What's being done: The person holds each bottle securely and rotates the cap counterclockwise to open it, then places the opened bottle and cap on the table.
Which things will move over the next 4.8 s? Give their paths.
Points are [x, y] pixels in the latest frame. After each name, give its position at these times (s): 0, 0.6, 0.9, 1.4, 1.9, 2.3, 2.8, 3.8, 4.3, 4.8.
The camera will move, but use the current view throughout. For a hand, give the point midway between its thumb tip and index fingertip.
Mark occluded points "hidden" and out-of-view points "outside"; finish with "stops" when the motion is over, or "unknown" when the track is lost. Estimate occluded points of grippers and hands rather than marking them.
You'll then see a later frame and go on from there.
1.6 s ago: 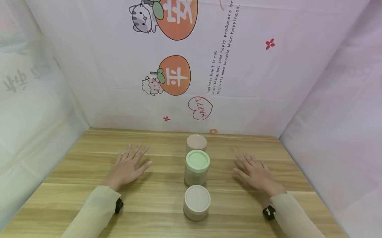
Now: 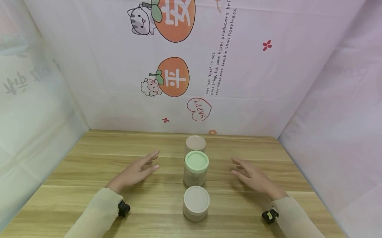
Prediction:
left hand: [162, 159] [170, 170] [174, 178] [182, 187] [190, 199] [196, 202] [201, 204] stops
right hand: [236, 164] [229, 172] [224, 177] [219, 182] [210, 192] [205, 196] [199, 198] [196, 202] [201, 207] [196, 204]

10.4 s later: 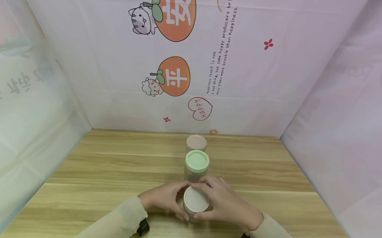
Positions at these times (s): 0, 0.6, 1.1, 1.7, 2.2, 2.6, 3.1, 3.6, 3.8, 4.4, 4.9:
beige screw-on jar lid: [196, 200] [196, 200] [197, 200] [197, 199] [198, 197] [202, 196] [207, 196] [215, 194] [218, 191] [222, 195] [223, 202]
right hand: [196, 201] [197, 205] [193, 203] [193, 200] [195, 198] [201, 195] [206, 195] [213, 193] [216, 191] [221, 193] [224, 200]

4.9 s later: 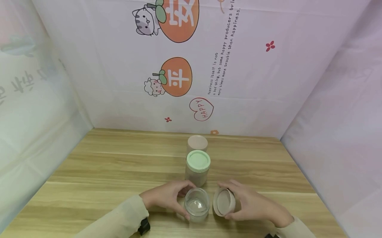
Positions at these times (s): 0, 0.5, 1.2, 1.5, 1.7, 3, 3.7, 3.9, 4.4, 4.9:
beige screw-on jar lid: [224, 202] [225, 208] [227, 212] stops
left hand: [197, 203] [197, 203] [197, 203] [197, 203] [197, 200] [197, 164] [205, 165] stops
right hand: [225, 200] [227, 207] [229, 212] [227, 212] [226, 212] [225, 212] [224, 195] [223, 182] [215, 165] [201, 161]

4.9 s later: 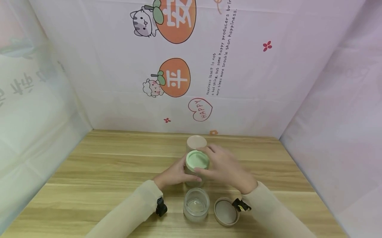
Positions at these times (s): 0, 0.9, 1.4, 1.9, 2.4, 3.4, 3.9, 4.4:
right hand: [200, 161] [193, 160] [195, 163] [194, 167] [190, 164] [195, 161] [196, 164] [191, 164]

